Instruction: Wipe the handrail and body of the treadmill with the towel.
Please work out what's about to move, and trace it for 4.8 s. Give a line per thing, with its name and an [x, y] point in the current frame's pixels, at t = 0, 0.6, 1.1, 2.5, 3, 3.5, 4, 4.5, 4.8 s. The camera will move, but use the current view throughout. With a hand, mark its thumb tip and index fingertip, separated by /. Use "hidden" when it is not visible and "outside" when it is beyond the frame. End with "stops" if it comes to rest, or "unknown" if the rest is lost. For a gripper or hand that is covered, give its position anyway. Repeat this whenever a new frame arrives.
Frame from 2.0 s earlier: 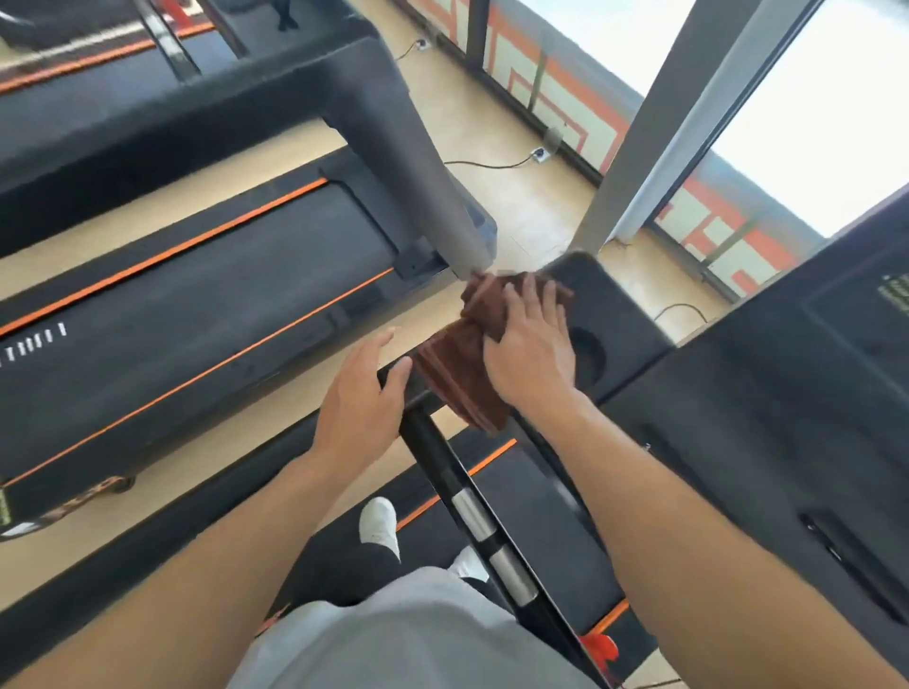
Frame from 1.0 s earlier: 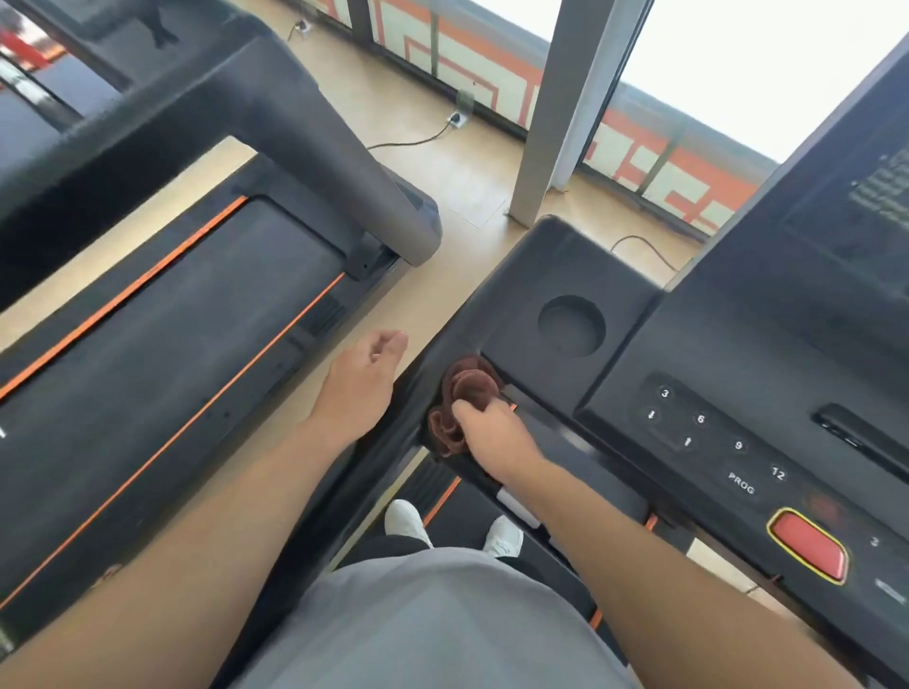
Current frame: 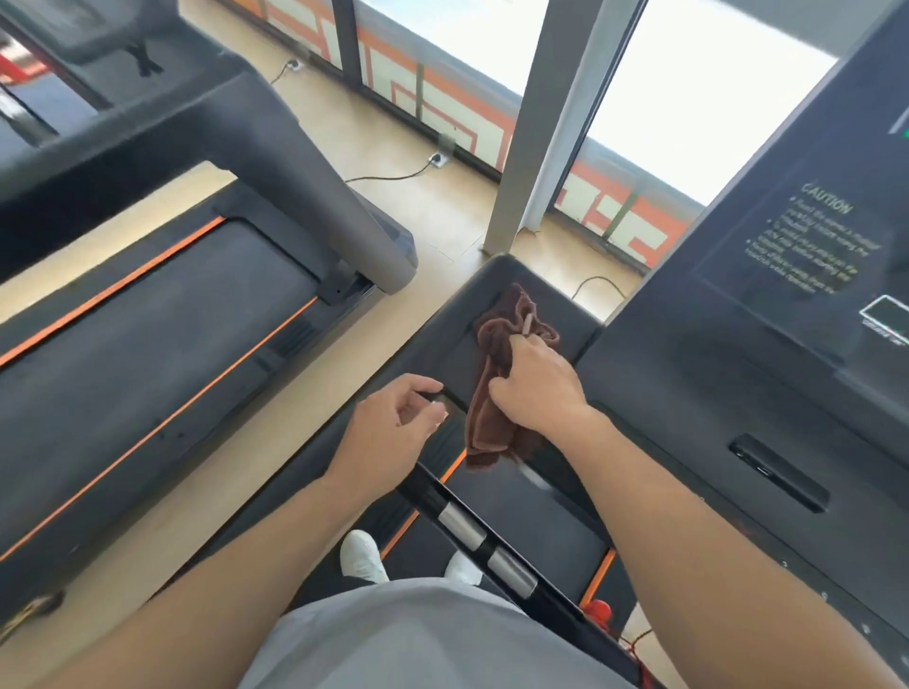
brown towel: [500, 372] [493, 371] [503, 390] [506, 394] [389, 462] [393, 463] [490, 584] [525, 596] [406, 479]
left hand: [441, 405]/[445, 392] [433, 419]/[433, 403] [432, 433]/[438, 422] [410, 460]/[417, 450] [380, 445]/[399, 444] [328, 510]/[347, 505] [423, 684]/[441, 686] outside [344, 604]/[354, 598]
right hand: [503, 378]/[508, 358] [489, 385]/[493, 328] [508, 374]/[507, 371] [473, 392]/[501, 352] [383, 530]/[381, 445] [371, 490]/[415, 451] [458, 600]/[472, 566] [500, 601]/[525, 539] [411, 456]/[409, 463]

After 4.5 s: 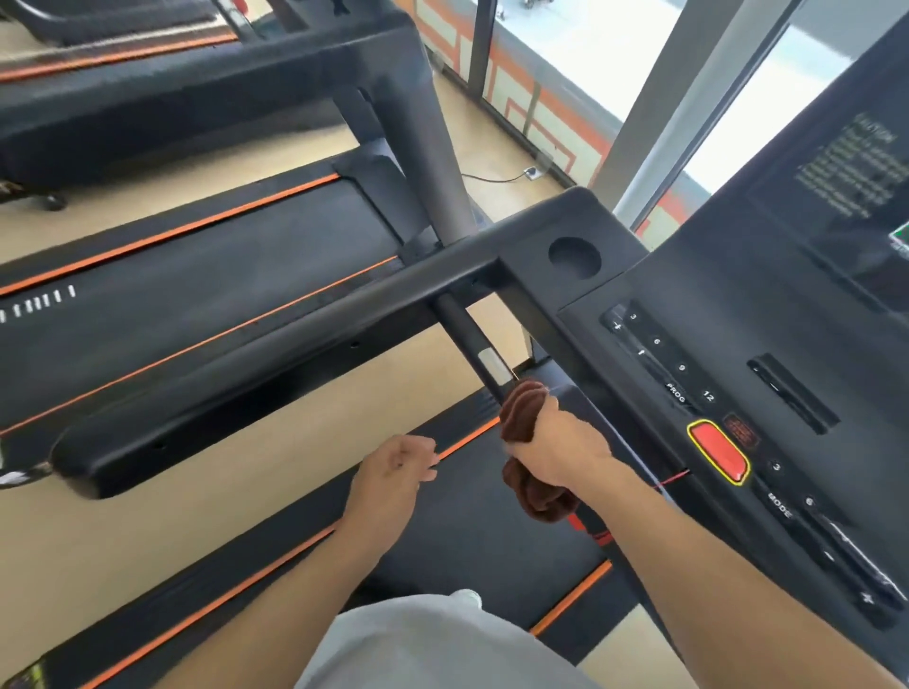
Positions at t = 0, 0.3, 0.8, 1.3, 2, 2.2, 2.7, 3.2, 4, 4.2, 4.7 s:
brown towel: [531, 448] [461, 314] [460, 315] [576, 464] [633, 587] [651, 622] [654, 609] outside outside outside [549, 644]
left hand: [424, 449]/[439, 451] [399, 362]/[406, 362] [432, 336]/[438, 332] [557, 421]/[559, 427] [602, 583]/[646, 543] [612, 541]/[638, 545] [621, 508]/[644, 524] [743, 659]/[783, 665] outside outside [536, 540]/[585, 602]
right hand: [510, 439]/[543, 408] [470, 297]/[467, 302] [458, 312]/[458, 337] [591, 498]/[568, 474] [608, 577]/[650, 560] [628, 631]/[671, 588] [642, 619]/[681, 607] outside outside outside outside/[539, 603]

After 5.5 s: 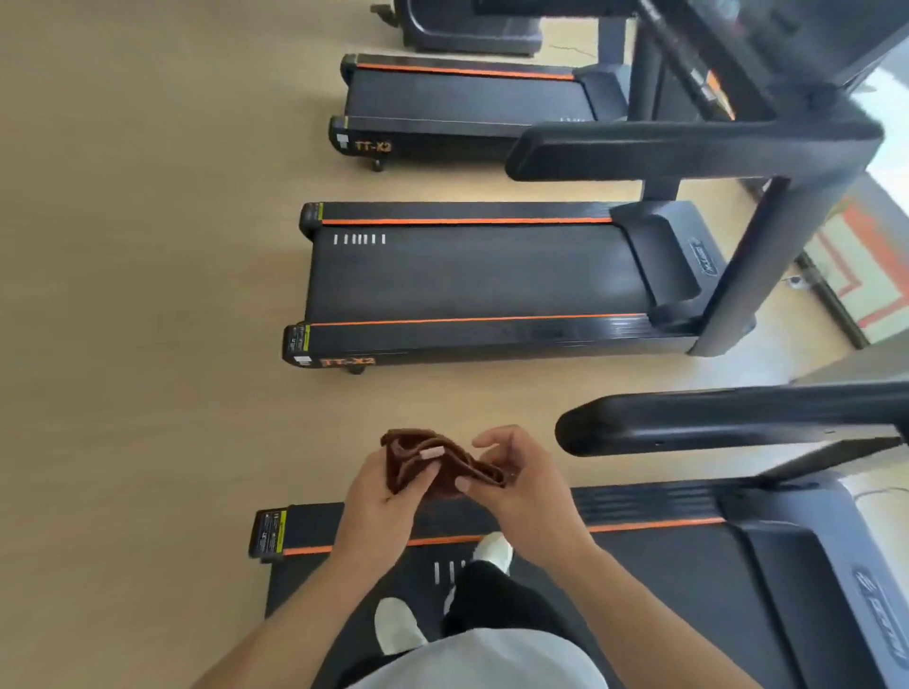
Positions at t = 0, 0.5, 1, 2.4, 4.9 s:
brown towel: [438, 462] [416, 362] [374, 232] [519, 65] [629, 118]
left hand: [435, 464]/[439, 451] [407, 350]/[416, 336] [390, 268]/[392, 276] [487, 70]/[488, 69] unknown
right hand: [459, 482]/[472, 451] [434, 349]/[442, 343] [381, 210]/[386, 199] [564, 55]/[572, 49] [646, 108]/[649, 119]

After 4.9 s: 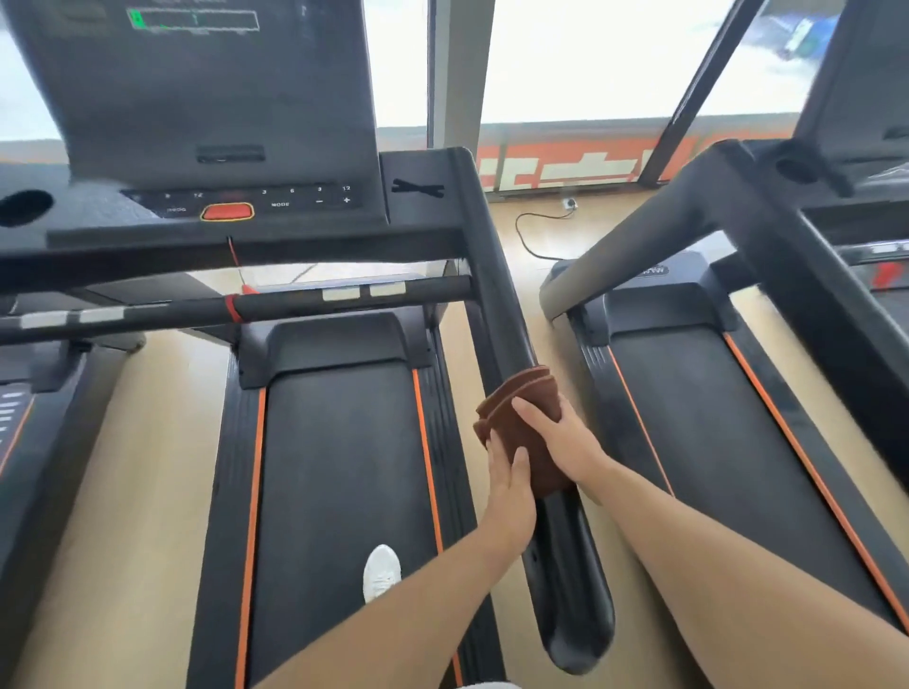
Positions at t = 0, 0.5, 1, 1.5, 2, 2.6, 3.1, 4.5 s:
brown towel: [523, 426] [548, 531] [496, 376] [472, 277] [511, 370] [560, 584] [494, 409] [419, 199]
right hand: [515, 399]/[523, 395] [525, 554]/[568, 480] [485, 375]/[495, 321] [468, 225]/[498, 211] [538, 341]/[526, 375] [541, 617]/[577, 548] [492, 401]/[505, 355] [396, 204]/[405, 171]

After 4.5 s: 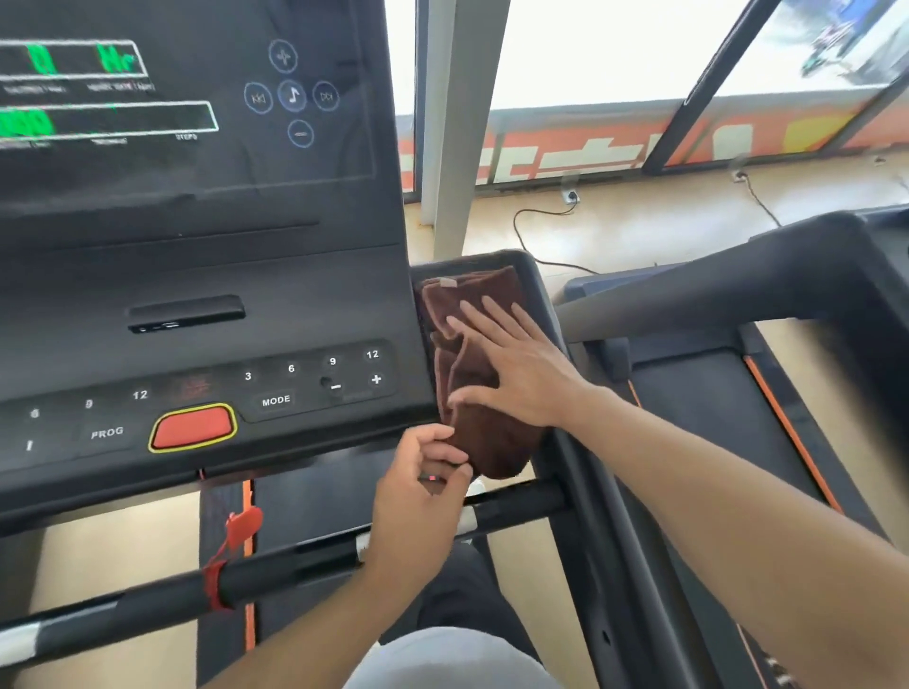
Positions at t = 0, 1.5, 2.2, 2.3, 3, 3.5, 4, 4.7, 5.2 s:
brown towel: [480, 369] [481, 315] [651, 664] outside [507, 540] [483, 551] [255, 575] [466, 537] [406, 550]
left hand: [467, 468]/[458, 436] [442, 602]/[445, 594] [591, 625]/[587, 604] [644, 620]/[625, 603] [449, 541]/[427, 482] [266, 600]/[247, 543] [258, 631]/[239, 535] [280, 609]/[244, 545] [293, 627]/[236, 526]
right hand: [451, 389]/[451, 316] [506, 264]/[521, 241] [672, 636]/[659, 581] [677, 678]/[674, 622] [509, 570]/[504, 478] [458, 548]/[477, 487] [249, 600]/[264, 543] [477, 525]/[465, 488] [376, 581]/[381, 527]

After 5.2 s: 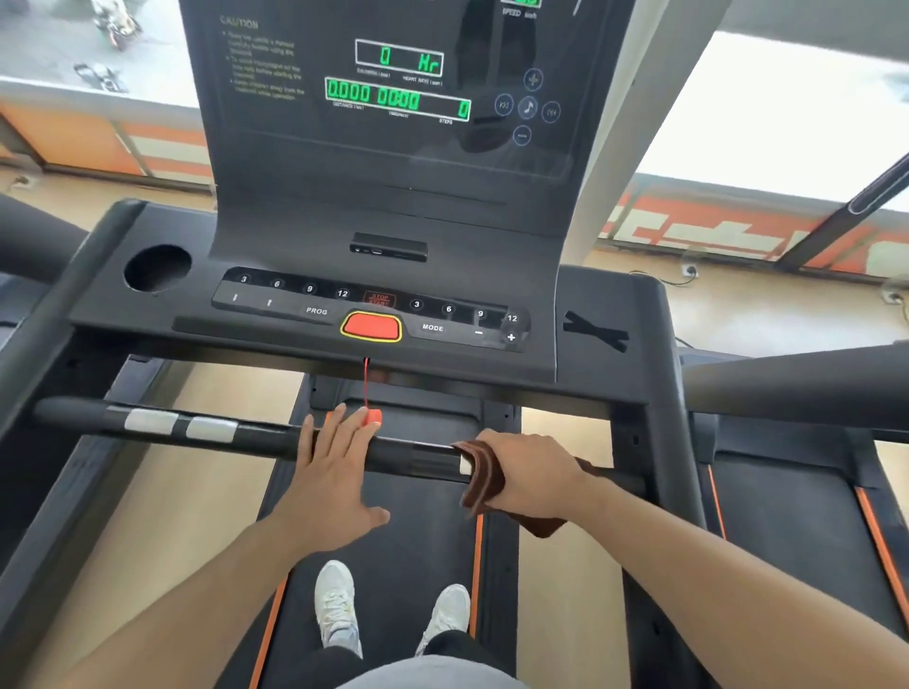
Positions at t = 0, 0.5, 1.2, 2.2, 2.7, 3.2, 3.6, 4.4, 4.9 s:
brown towel: [497, 483] [459, 447] [573, 493] [555, 501] [498, 488] [243, 540] [147, 452] [72, 440] [172, 446]
left hand: [394, 504]/[376, 411] [375, 494]/[355, 395] [376, 495]/[371, 419] [373, 511]/[367, 416] [464, 486]/[477, 478] [207, 513]/[240, 497] [110, 457]/[116, 438] [44, 537]/[39, 516] [166, 504]/[162, 493]
right hand: [467, 496]/[480, 459] [384, 457]/[375, 420] [561, 522]/[568, 485] [557, 499]/[552, 445] [514, 504]/[466, 477] [245, 524]/[232, 498] [160, 440]/[162, 428] outside/[63, 427] [162, 462]/[178, 452]

